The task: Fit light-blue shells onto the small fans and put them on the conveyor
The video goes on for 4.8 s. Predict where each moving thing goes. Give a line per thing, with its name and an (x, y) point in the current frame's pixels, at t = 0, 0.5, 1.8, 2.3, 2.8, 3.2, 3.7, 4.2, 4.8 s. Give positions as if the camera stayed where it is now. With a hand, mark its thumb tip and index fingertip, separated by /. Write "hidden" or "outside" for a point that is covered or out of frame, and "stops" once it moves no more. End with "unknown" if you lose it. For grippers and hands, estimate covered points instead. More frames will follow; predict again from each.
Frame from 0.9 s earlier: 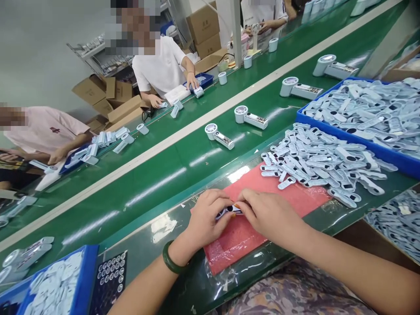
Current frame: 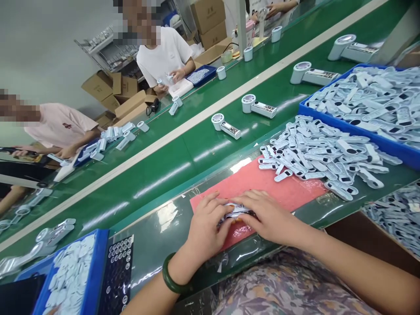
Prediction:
light-blue handheld fan: (236, 214) (237, 214) (215, 138) stops
light-blue handheld fan: hidden hidden hidden hidden (101, 205) (161, 193) (238, 204) (225, 207) (235, 209)
light-blue handheld fan: hidden hidden hidden hidden (110, 188) (118, 182) stops
light-blue shell with black oval: (238, 210) (238, 211) (216, 137) stops
light-blue shell with black oval: hidden hidden hidden hidden (227, 198) (253, 198) (269, 189) (232, 204) (234, 208)
left hand: (233, 219)/(236, 212) (229, 218)/(233, 206) (90, 219)/(82, 215) unknown

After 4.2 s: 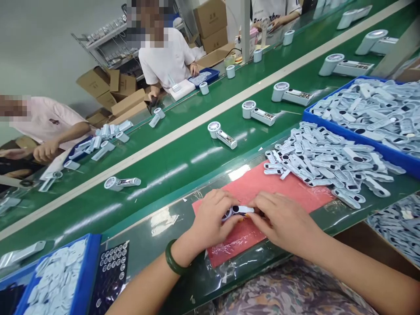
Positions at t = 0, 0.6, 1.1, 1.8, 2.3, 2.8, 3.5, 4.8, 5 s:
light-blue handheld fan: (236, 213) (245, 216) (248, 224) (216, 181) (225, 130) stops
light-blue handheld fan: (121, 183) (121, 183) (121, 183) (121, 183) (121, 183) (145, 171) (237, 223) (246, 232) (247, 232)
light-blue shell with black oval: (243, 209) (245, 214) (255, 222) (220, 178) (198, 141) stops
light-blue shell with black oval: hidden hidden hidden hidden (270, 166) (257, 208) (243, 207) (244, 226) (244, 224)
left hand: (243, 217)/(243, 207) (245, 219)/(244, 213) (248, 231)/(250, 223) (209, 179)/(214, 176) (166, 156)/(173, 143) (151, 176)/(152, 174) (238, 226)/(233, 207) (241, 240)/(244, 228) (243, 241)/(245, 228)
right hand: (251, 211)/(252, 214) (252, 212)/(247, 209) (254, 226)/(243, 215) (282, 183)/(275, 176) (275, 173)/(269, 173) (258, 205)/(252, 202) (252, 214)/(248, 212) (249, 231)/(238, 223) (249, 234)/(238, 221)

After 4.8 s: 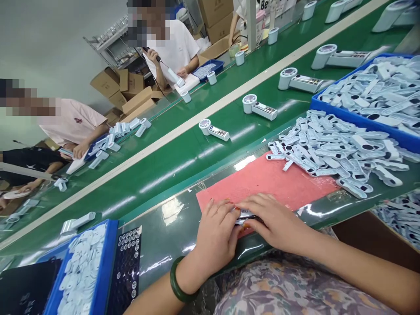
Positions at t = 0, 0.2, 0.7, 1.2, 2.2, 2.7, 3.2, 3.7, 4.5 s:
light-blue handheld fan: (241, 217) (242, 216) (243, 218) (244, 215) (194, 145) stops
light-blue handheld fan: (77, 223) (77, 223) (77, 223) (77, 223) (77, 223) (70, 217) (101, 192) (235, 206) (228, 203)
light-blue shell with black oval: (244, 214) (244, 213) (244, 215) (245, 212) (195, 144) stops
light-blue shell with black oval: hidden hidden hidden hidden (265, 165) (248, 180) (232, 195) (266, 177) (237, 200)
left hand: (239, 226)/(242, 215) (241, 227)/(243, 215) (241, 225)/(244, 215) (236, 220)/(241, 208) (197, 206)/(209, 196) (131, 186)/(125, 181) (144, 179)/(138, 174) (256, 210)/(258, 205) (237, 205)/(239, 197)
right hand: (247, 218)/(236, 210) (247, 220)/(237, 209) (249, 221)/(235, 207) (250, 217)/(239, 199) (266, 165)/(264, 165) unknown

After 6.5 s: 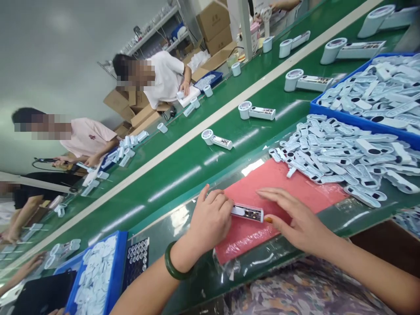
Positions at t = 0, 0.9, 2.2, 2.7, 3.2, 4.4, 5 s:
light-blue handheld fan: (240, 211) (192, 164) (192, 164) (192, 164) (192, 164) hidden hidden
black sheet of round stickers: (136, 261) (136, 261) (136, 261) (136, 261) (136, 261) (132, 295) (130, 305)
left hand: (227, 210)/(233, 205) (249, 214)/(253, 199) (251, 216)/(258, 206) (181, 289)/(178, 273) outside outside outside
right hand: (267, 214)/(257, 195) (259, 217)/(245, 206) (263, 225)/(249, 215) unknown

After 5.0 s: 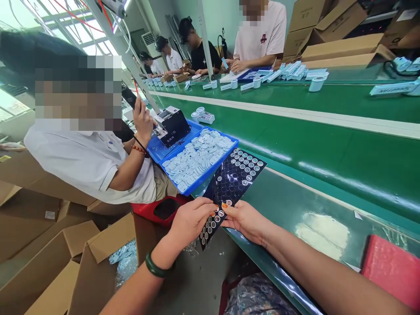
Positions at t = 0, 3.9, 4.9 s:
black sheet of round stickers: (229, 191) hidden (290, 194)

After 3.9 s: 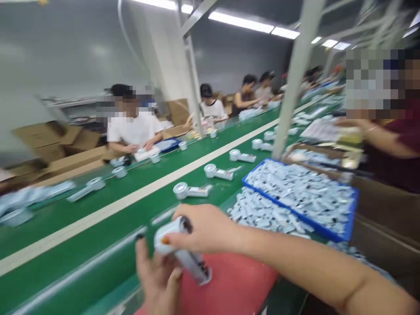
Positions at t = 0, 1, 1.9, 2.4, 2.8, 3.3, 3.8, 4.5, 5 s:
light-blue handheld fan: (182, 249) (175, 303) (168, 304) (172, 301) (174, 301) (176, 301) (175, 293) (172, 298) (172, 301)
light-blue shell with black oval: hidden (177, 308) (173, 309) (176, 303) (177, 302) (180, 302) (178, 294) (178, 301) (177, 307)
left hand: (174, 260)/(142, 242) (140, 279)/(168, 266) (125, 295)/(145, 262) (131, 288)/(159, 261) (131, 289)/(155, 260) (130, 292)/(140, 266) (133, 288)/(131, 269) (130, 291)/(136, 262) (131, 288)/(137, 261)
right hand: (163, 244)/(179, 226) (186, 297)/(178, 298) (176, 313)/(174, 280) (174, 309)/(177, 277) (174, 306)/(175, 277) (172, 314)/(172, 279) (182, 298)/(168, 279) (178, 307)/(169, 274) (177, 314)/(170, 270)

